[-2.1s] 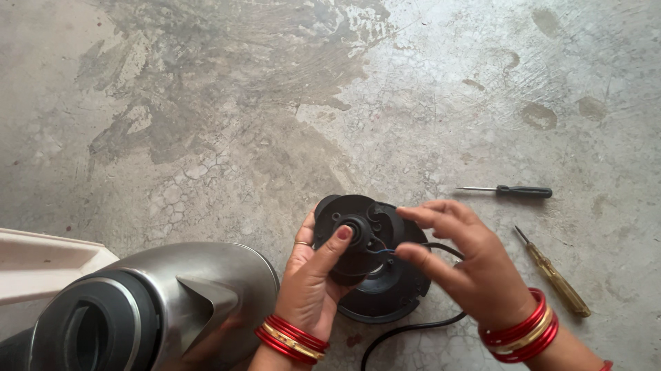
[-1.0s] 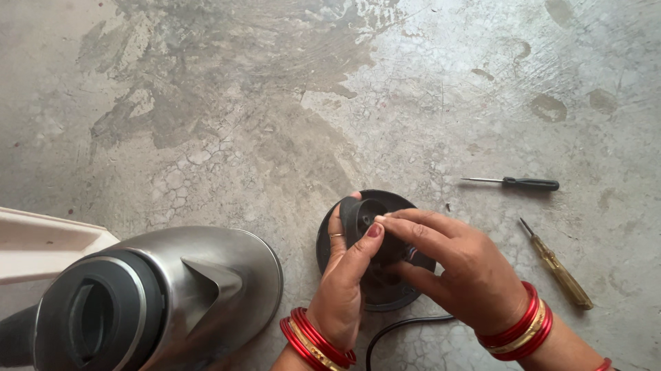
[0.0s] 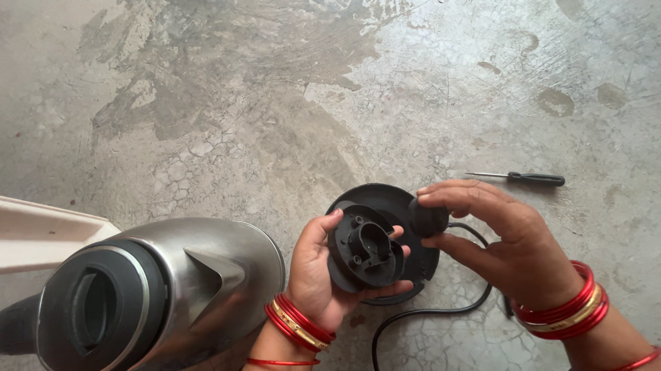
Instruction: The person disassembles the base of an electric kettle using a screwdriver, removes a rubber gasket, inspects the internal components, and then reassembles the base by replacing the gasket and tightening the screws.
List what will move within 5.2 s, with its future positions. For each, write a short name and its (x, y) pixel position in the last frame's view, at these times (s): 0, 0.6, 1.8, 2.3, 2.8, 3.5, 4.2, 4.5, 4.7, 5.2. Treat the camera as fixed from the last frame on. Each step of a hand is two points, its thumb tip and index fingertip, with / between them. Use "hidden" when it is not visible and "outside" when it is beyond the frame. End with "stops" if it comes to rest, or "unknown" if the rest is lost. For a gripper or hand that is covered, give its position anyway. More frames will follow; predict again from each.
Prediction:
black plastic base cover plate: (365, 248) (375, 255) (376, 234) (381, 230) (383, 228) (363, 220) (357, 210) (361, 210) (376, 215) (375, 213)
black round power connector with cord: (428, 217) (396, 249) (398, 225) (396, 225) (398, 226) (372, 216) (364, 204) (373, 210) (396, 216) (403, 207)
left hand: (330, 207)/(385, 212) (349, 205)/(401, 224) (371, 214)/(384, 217) (372, 214)/(377, 206) (383, 224)/(377, 208) (366, 214)/(357, 204) (366, 207)/(347, 196) (373, 214)/(350, 197) (354, 203)/(364, 197) (363, 205)/(379, 196)
right hand: (430, 248)/(420, 204) (411, 277)/(385, 238) (407, 249)/(404, 196) (421, 228)/(411, 190) (419, 224)/(402, 192) (413, 229)/(401, 210) (393, 239)/(398, 225) (397, 242)/(396, 200) (388, 244)/(409, 199) (406, 229)/(404, 194)

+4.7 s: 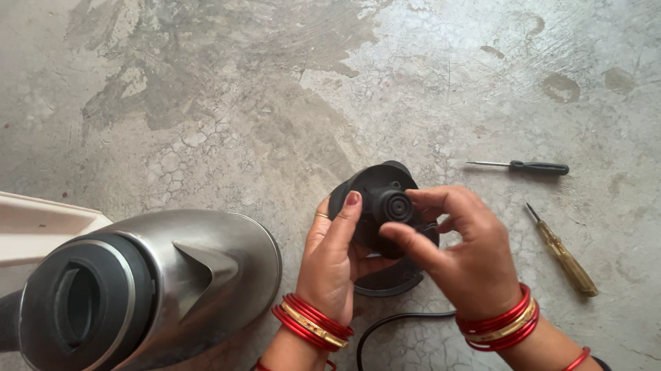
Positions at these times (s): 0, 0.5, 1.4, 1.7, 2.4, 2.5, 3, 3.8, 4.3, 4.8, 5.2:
black plastic base cover plate: (374, 206) (373, 204) (373, 206) (373, 208) (373, 209) (371, 210) (373, 209) (375, 205) (381, 195) stops
black round power connector with cord: (395, 207) (402, 198) (403, 200) (402, 204) (404, 205) (405, 207) (406, 207) (409, 204) (413, 198) stops
left hand: (351, 194)/(362, 189) (361, 196)/(377, 187) (362, 198)/(378, 190) (362, 198)/(377, 191) (362, 197)/(380, 192) (368, 199)/(384, 189) (372, 200)/(388, 194) (374, 204)/(382, 174) (376, 208)/(372, 178) (384, 211)/(380, 176) (385, 214)/(375, 177)
right hand: (387, 236)/(409, 190) (405, 221)/(403, 185) (405, 221)/(407, 185) (406, 226)/(403, 188) (406, 235)/(402, 188) (396, 237)/(403, 188) (399, 231)/(398, 186) (396, 230)/(402, 181) (399, 221)/(412, 179) (402, 218)/(411, 175) (404, 217)/(414, 173)

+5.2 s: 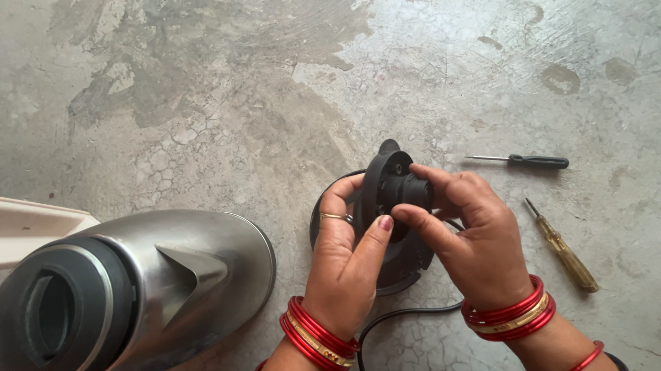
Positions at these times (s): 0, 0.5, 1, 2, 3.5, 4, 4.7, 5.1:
black plastic base cover plate: (380, 191) (372, 194) (369, 199) (345, 210) (364, 219) (370, 214) (350, 228) (367, 236)
black round power connector with cord: (415, 193) (406, 197) (397, 204) (350, 210) (379, 219) (390, 210) (390, 208) (385, 223)
left hand: (383, 214)/(372, 174) (369, 222)/(347, 163) (367, 216)/(353, 177) (347, 204)/(323, 182) (352, 204)/(342, 177) (338, 190)/(346, 168) (305, 192)/(354, 179) (325, 190)/(385, 202)
right hand: (402, 216)/(413, 170) (403, 218)/(409, 182) (389, 228)/(404, 188) (398, 234)/(391, 190) (374, 250)/(389, 200) (384, 231)/(393, 192) (402, 228)/(390, 195) (395, 242)/(379, 202)

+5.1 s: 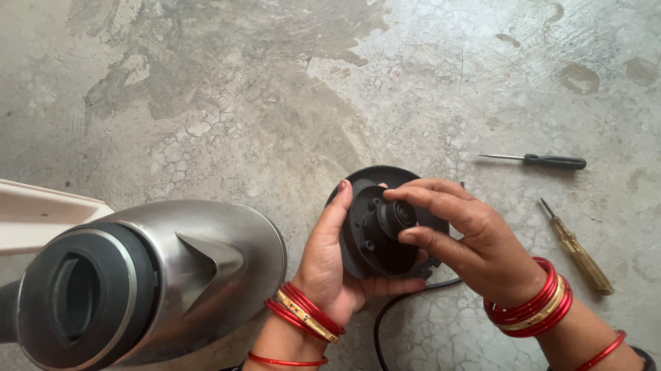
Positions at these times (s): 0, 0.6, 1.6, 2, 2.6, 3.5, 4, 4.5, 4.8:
black plastic base cover plate: (378, 231) (377, 231) (369, 212) (368, 206) (376, 193) (355, 193) (360, 191) (361, 194) (365, 185)
black round power connector with cord: (397, 217) (393, 223) (381, 211) (378, 212) (383, 211) (357, 195) (362, 194) (363, 199) (375, 199)
left hand: (337, 183)/(397, 196) (343, 186)/(399, 205) (391, 212)/(387, 200) (382, 222)/(375, 194) (385, 232)/(365, 185) (352, 196)/(332, 174) (361, 198)/(331, 170) (362, 205)/(331, 175) (376, 215)/(337, 173)
right hand: (407, 237)/(391, 196) (408, 241)/(390, 202) (392, 230)/(392, 187) (407, 224)/(402, 189) (401, 232)/(399, 188) (422, 200)/(412, 193) (412, 204)/(405, 207) (409, 208)/(403, 170) (387, 236)/(399, 188)

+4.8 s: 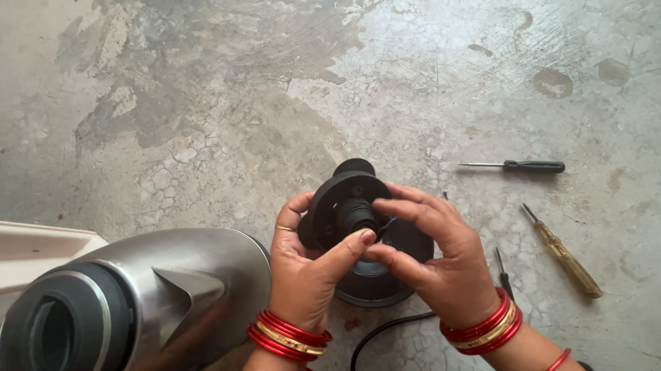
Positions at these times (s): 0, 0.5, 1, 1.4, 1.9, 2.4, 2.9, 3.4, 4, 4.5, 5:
black plastic base cover plate: (348, 206) (359, 206) (362, 202) (361, 198) (360, 197) (362, 197) (356, 196) (363, 200) (352, 205) (353, 205) (359, 204)
black round power connector with cord: (358, 220) (376, 217) (383, 214) (384, 211) (386, 207) (388, 207) (383, 205) (386, 208) (377, 213) (381, 216) (384, 213)
left hand: (360, 236)/(321, 195) (377, 234)/(349, 192) (340, 210)/(355, 191) (346, 212)/(357, 184) (357, 217)/(360, 183) (366, 224)/(359, 183) (354, 216)/(355, 179) (368, 224)/(361, 184) (363, 220)/(353, 183) (325, 207)/(347, 180) (334, 212)/(353, 180)
right hand: (373, 256)/(381, 208) (379, 248)/(399, 203) (378, 240)/(395, 199) (380, 234)/(394, 201) (387, 231)/(393, 202) (389, 228)/(392, 201) (385, 229)/(390, 197) (386, 234)/(392, 199) (381, 243)/(388, 204) (381, 243)/(390, 201) (387, 237)/(390, 203)

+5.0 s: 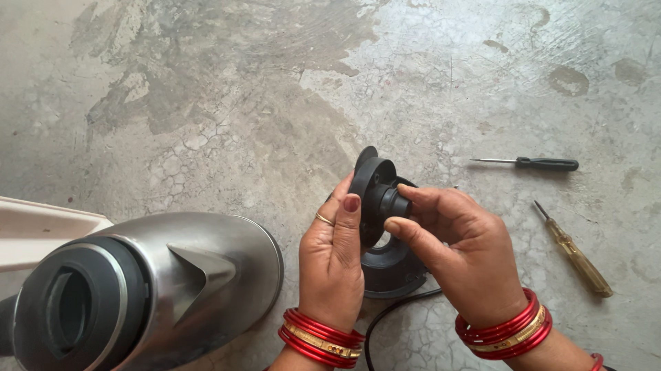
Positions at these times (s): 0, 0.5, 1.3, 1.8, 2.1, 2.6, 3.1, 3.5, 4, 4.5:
black plastic base cover plate: (370, 194) (373, 192) (377, 194) (372, 191) (378, 192) (349, 198) (369, 210) (358, 206) (367, 221) (376, 219)
black round power connector with cord: (393, 204) (393, 205) (397, 207) (397, 199) (399, 202) (371, 200) (377, 215) (367, 205) (370, 214) (388, 215)
left hand: (346, 200)/(364, 171) (351, 198)/(367, 170) (373, 210)/(372, 172) (364, 207)/(368, 173) (376, 213)/(374, 176) (381, 213)/(352, 172) (375, 222)/(361, 190) (366, 209)/(349, 183) (369, 218)/(348, 187) (327, 191)/(366, 186)
right hand: (397, 227)/(400, 195) (399, 227)/(401, 195) (399, 226)/(399, 198) (402, 214)/(401, 192) (404, 214)/(401, 193) (404, 218)/(395, 188) (401, 221)/(397, 200) (418, 230)/(411, 208) (414, 227)/(409, 208) (376, 245)/(393, 189)

